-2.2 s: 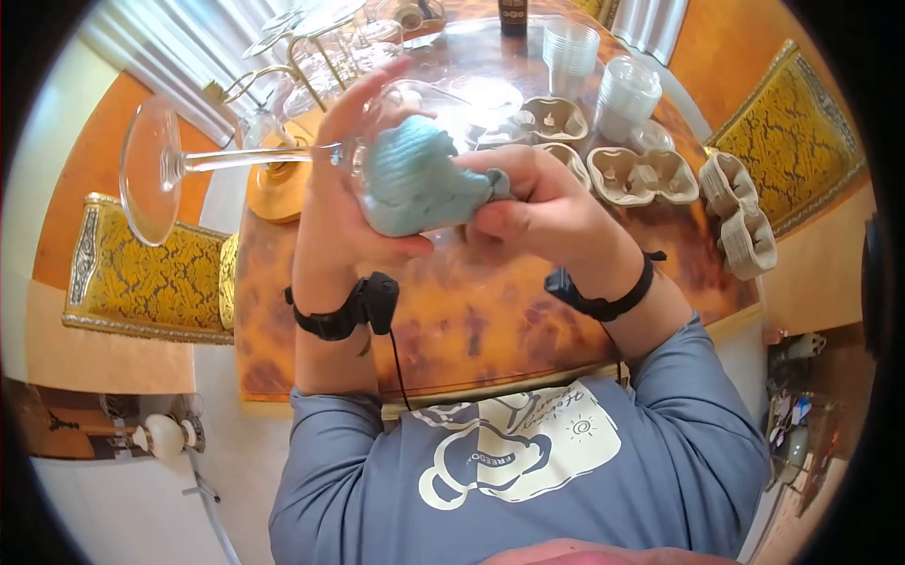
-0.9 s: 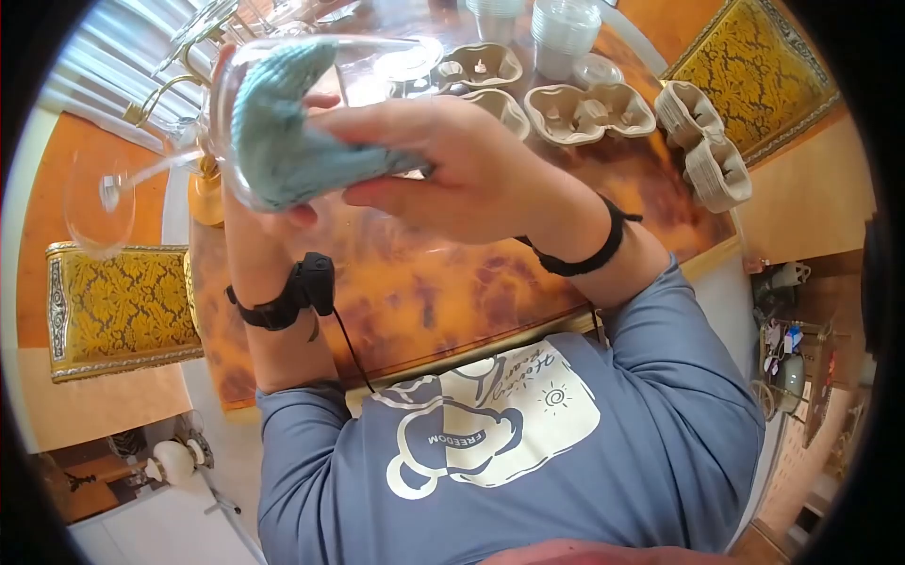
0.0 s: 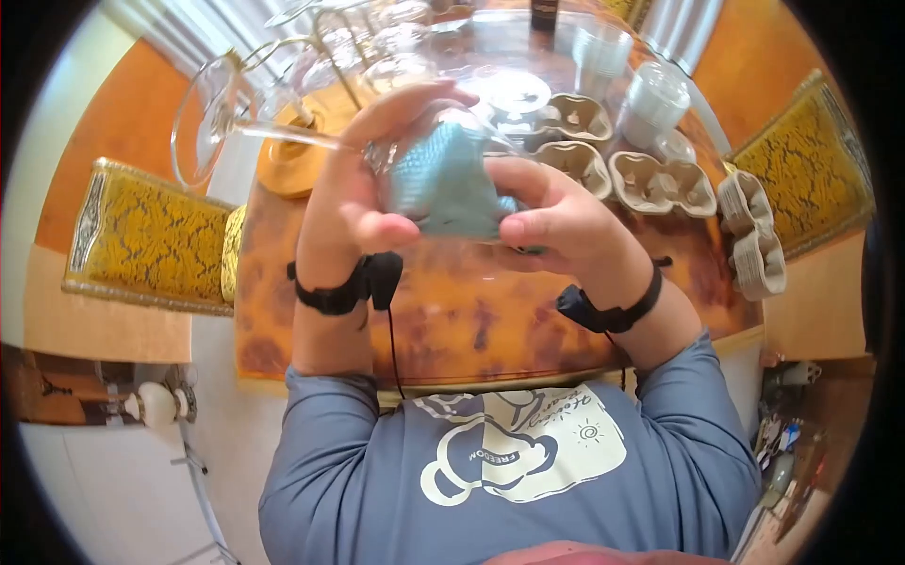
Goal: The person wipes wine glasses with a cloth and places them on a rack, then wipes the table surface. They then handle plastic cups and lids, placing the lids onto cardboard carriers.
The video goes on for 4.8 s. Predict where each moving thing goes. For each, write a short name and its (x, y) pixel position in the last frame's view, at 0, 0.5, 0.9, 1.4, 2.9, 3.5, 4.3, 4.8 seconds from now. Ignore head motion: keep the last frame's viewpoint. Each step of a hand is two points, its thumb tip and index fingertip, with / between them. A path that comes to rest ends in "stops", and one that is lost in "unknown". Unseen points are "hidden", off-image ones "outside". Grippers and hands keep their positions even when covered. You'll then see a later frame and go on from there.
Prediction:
clear wine glass: (382, 155) (410, 143) (430, 118) (432, 117) (384, 152) (403, 140) (415, 126) (423, 106)
light blue cloth: (445, 184) (458, 178) (458, 159) (447, 155) (468, 180) (486, 177) (513, 158) (515, 135)
left hand: (421, 228)/(441, 75) (433, 263)/(436, 72) (470, 169)/(411, 69) (426, 168)/(415, 79) (423, 300)/(421, 58) (474, 240)/(433, 51) (497, 230)/(461, 78) (468, 147)/(440, 66)
right hand: (485, 239)/(443, 196) (496, 230)/(455, 192) (487, 199)/(450, 183) (481, 227)/(462, 192) (508, 265)/(461, 223) (509, 247)/(465, 192) (564, 176)/(488, 159) (521, 175)/(516, 107)

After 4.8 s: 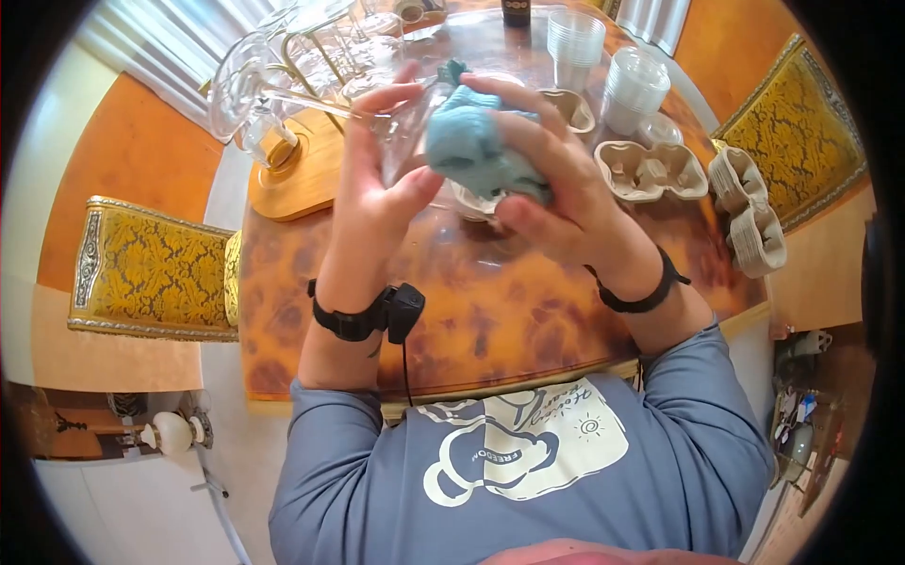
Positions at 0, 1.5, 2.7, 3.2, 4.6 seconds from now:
clear wine glass: (389, 124) (495, 225) (501, 251) (482, 247) (489, 259)
light blue cloth: (478, 144) (630, 30) (655, 161) (627, 153) (519, 189)
left hand: (435, 161)/(404, 81) (421, 272)/(538, 164) (466, 351)/(325, 214) (468, 326)/(371, 219) (443, 341)/(457, 228)
right hand: (490, 183)/(475, 116) (611, 68)/(623, 18) (637, 158)/(633, 147) (605, 157)/(602, 146) (569, 133)/(527, 130)

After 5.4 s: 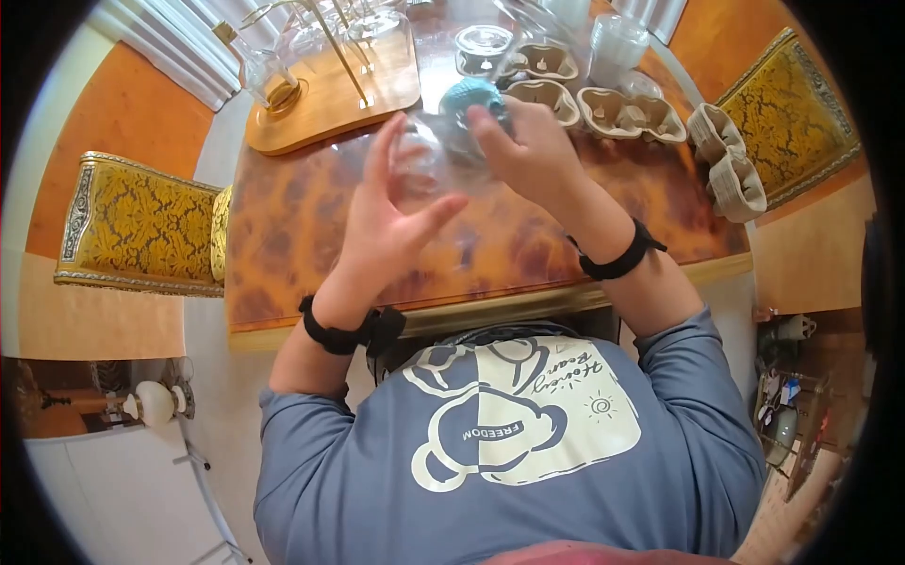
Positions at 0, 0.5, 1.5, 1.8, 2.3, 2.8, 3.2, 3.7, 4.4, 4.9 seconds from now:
clear wine glass: (450, 144) (470, 18) (457, 3) (440, 9) (434, 17) (436, 12) (432, 16) (374, 11) (370, 19) (356, 25)
light blue cloth: (471, 105) outside (488, 1) outside outside outside (485, 1) (486, 28) (430, 43) (433, 48)
left hand: (460, 201)/(401, 116) (503, 93)/outside (456, 55)/outside (457, 38)/(424, 2) (455, 36)/outside (386, 14)/outside (435, 30)/(439, 3) (353, 2)/outside (412, 50)/outside (297, 13)/outside
right hand: (460, 129)/(464, 126) (506, 8)/outside (511, 16)/outside (490, 3)/outside (459, 33)/outside (446, 49)/outside (497, 48)/outside (489, 42)/(487, 3) (438, 104)/(425, 70) (429, 102)/(416, 78)

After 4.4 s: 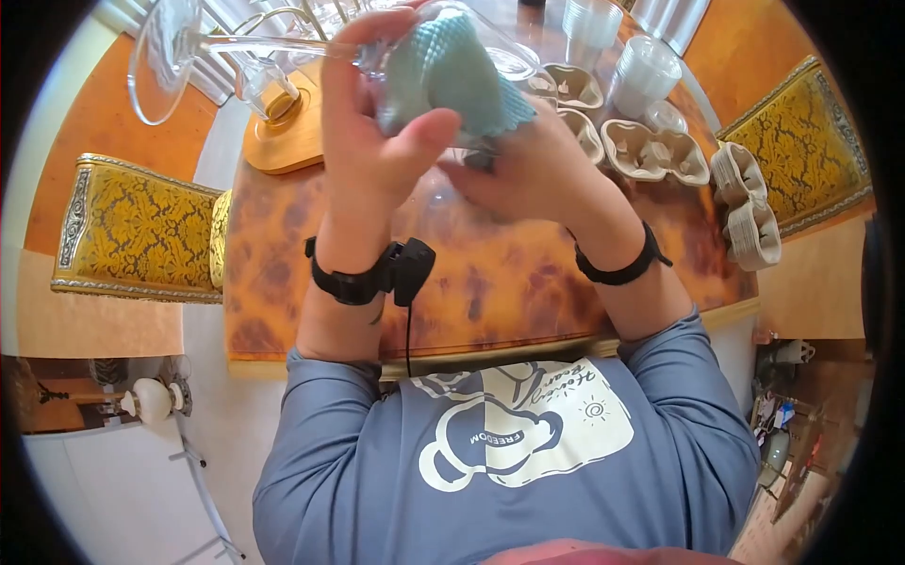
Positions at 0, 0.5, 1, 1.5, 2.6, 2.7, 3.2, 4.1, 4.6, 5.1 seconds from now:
clear wine glass: (375, 64) (357, 64) (308, 85) (212, 104) (250, 68) (252, 67) (250, 67) hidden hidden hidden
light blue cloth: (450, 82) (454, 93) (477, 122) (466, 152) (432, 184) (432, 185) (432, 189) (392, 206) (290, 214) (310, 243)
left hand: (432, 126)/(372, 13) (277, 53)/(363, 18) (331, 71)/(400, 19) (189, 93)/(207, 84) (275, 67)/(274, 66) (278, 67)/(277, 67) (289, 70)/(290, 66) (217, 146)/(220, 130) (232, 342)/(242, 326) (295, 247)/(289, 222)
right hand: (455, 159)/(442, 117) (446, 162)/(431, 132) (535, 84)/(470, 108) (464, 96)/(449, 121) (423, 148)/(419, 165) (421, 152)/(416, 168) (417, 177)/(416, 178) (395, 252)/(389, 221) (286, 250)/(283, 233) (323, 271)/(311, 258)

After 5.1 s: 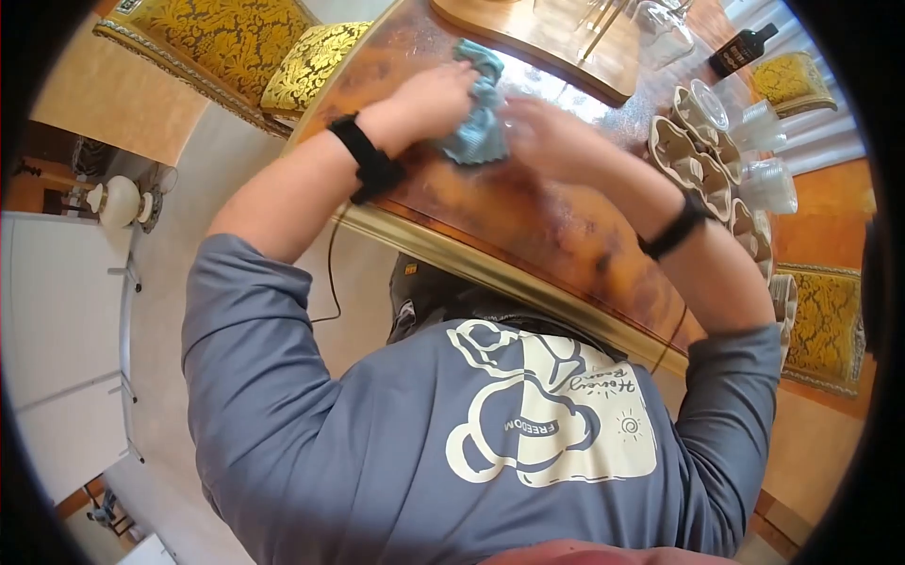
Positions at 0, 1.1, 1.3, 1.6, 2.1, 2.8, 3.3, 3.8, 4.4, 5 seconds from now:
light blue cloth: (477, 106) (515, 116) (424, 66) (610, 226) (442, 122) (510, 148) (429, 36) (580, 205) (575, 192) (720, 325)
left hand: (461, 99)/(467, 73) (493, 130)/(496, 116) (437, 72)/(435, 68) (598, 215)/(608, 211) (463, 118)/(463, 104) (406, 155)/(402, 113) (410, 169)/(387, 115) (546, 191)/(556, 158) (511, 168)/(535, 139) (452, 157)/(479, 122)
right hand: (514, 140)/(498, 120) (588, 242)/(576, 225) (574, 246)/(560, 226) (623, 219)/(616, 204) (605, 246)/(595, 229) (525, 144)/(514, 111) (421, 33)/(411, 20) (594, 226)/(575, 191) (559, 236)/(547, 202) (714, 333)/(721, 300)

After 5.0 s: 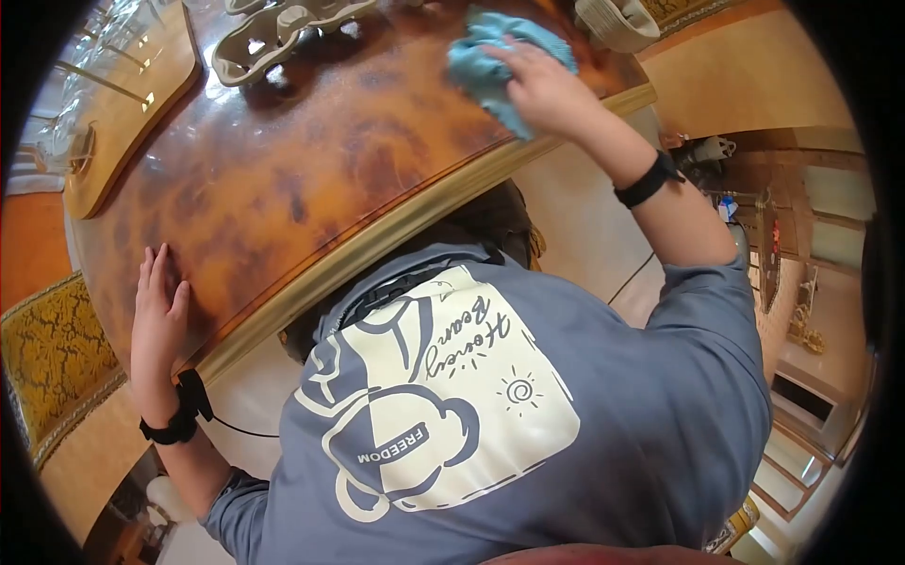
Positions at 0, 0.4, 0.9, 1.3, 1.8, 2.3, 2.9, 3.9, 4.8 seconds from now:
light blue cloth: (506, 68) (272, 149) (146, 208) (184, 308) (197, 130) (301, 157) (420, 83) (121, 227) (480, 60)
left hand: (178, 285)/(163, 245) (206, 286)/(185, 238) (186, 383)/(162, 362) (153, 326)/(140, 299) (173, 274)/(163, 259) (223, 280)/(209, 243) (222, 298)/(215, 264) (190, 371)/(183, 353) (202, 285)/(196, 250)
right hand: (511, 80)/(478, 50) (289, 180)/(248, 158) (148, 198)/(131, 199) (206, 304)/(183, 328) (206, 171)/(182, 159) (334, 159)/(296, 154) (423, 122)/(396, 85) (124, 237)/(109, 240) (494, 80)/(451, 57)

